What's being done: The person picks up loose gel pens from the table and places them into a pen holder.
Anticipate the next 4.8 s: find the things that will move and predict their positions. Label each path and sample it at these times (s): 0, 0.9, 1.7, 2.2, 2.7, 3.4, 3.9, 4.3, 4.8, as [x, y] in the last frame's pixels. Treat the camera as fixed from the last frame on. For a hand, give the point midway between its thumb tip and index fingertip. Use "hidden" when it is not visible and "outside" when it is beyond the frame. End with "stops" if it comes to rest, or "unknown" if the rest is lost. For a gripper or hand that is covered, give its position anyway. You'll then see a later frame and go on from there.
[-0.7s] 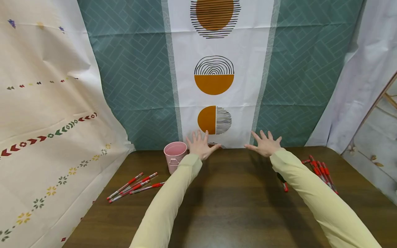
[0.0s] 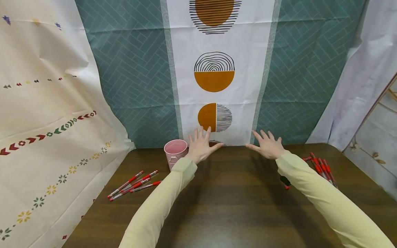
pink pen holder: [175, 154] [175, 154] [175, 154] [175, 154] [179, 156] [178, 155] [180, 155] [185, 154] [193, 154]
right hand: [249, 138] [258, 138] [275, 139] [284, 143] [290, 149] [299, 164] [301, 168] [301, 170] [301, 172]

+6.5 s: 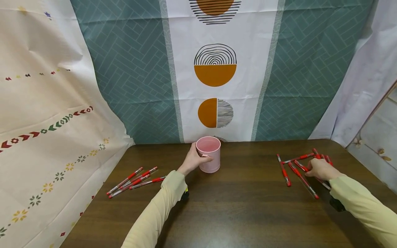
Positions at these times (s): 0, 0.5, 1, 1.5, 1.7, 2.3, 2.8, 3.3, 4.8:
pink pen holder: [209, 154] [211, 155] [216, 157] [219, 158] [220, 158] [222, 159] [223, 159] stops
red gel pen: [313, 175] [313, 176] [312, 175] [311, 166] [306, 160] [290, 150] [281, 145] [263, 135] [232, 133]
left hand: [205, 150] [207, 151] [212, 153] [215, 155] [215, 154] [217, 155] [219, 156] [220, 156] [222, 155]
right hand: [306, 176] [308, 176] [311, 175] [305, 164] [300, 157] [286, 147] [277, 141] [262, 133] [228, 130]

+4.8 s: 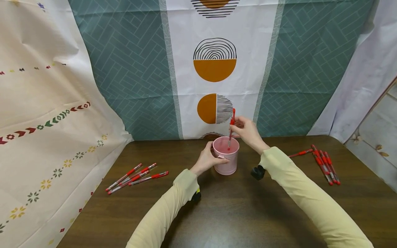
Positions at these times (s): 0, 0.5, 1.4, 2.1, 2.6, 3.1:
red gel pen: [231, 129] [224, 138] [220, 143] [221, 145] stops
right hand: [228, 126] [221, 138] [217, 145] [217, 147] [220, 143] [230, 135]

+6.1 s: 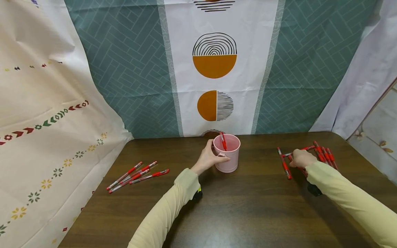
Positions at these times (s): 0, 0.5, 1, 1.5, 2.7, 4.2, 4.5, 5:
red gel pen: [303, 171] [302, 161] [300, 151] [291, 143] [266, 128] [237, 123] [235, 127] [230, 132]

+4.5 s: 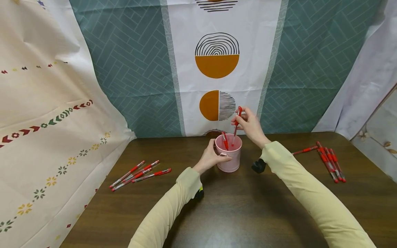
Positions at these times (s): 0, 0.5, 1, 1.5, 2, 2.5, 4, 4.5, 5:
red gel pen: [236, 127] [232, 132] [229, 138] [228, 139] stops
right hand: [234, 115] [228, 123] [225, 128] [226, 130] [224, 131] [223, 131] [244, 124] [258, 123] [269, 125]

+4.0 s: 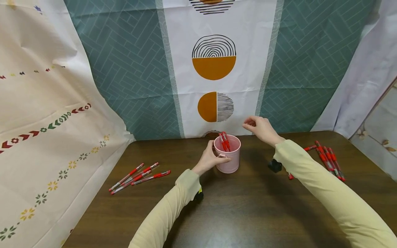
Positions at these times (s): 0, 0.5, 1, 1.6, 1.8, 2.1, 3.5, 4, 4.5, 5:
red gel pen: [290, 176] [290, 176] [290, 176] [290, 176] [290, 176] [290, 176] [284, 164] [279, 163] [277, 160] [272, 151]
right hand: [242, 125] [256, 125] [267, 126] [280, 136] [281, 141] [283, 154] [279, 168] [278, 166] [273, 165] [270, 153]

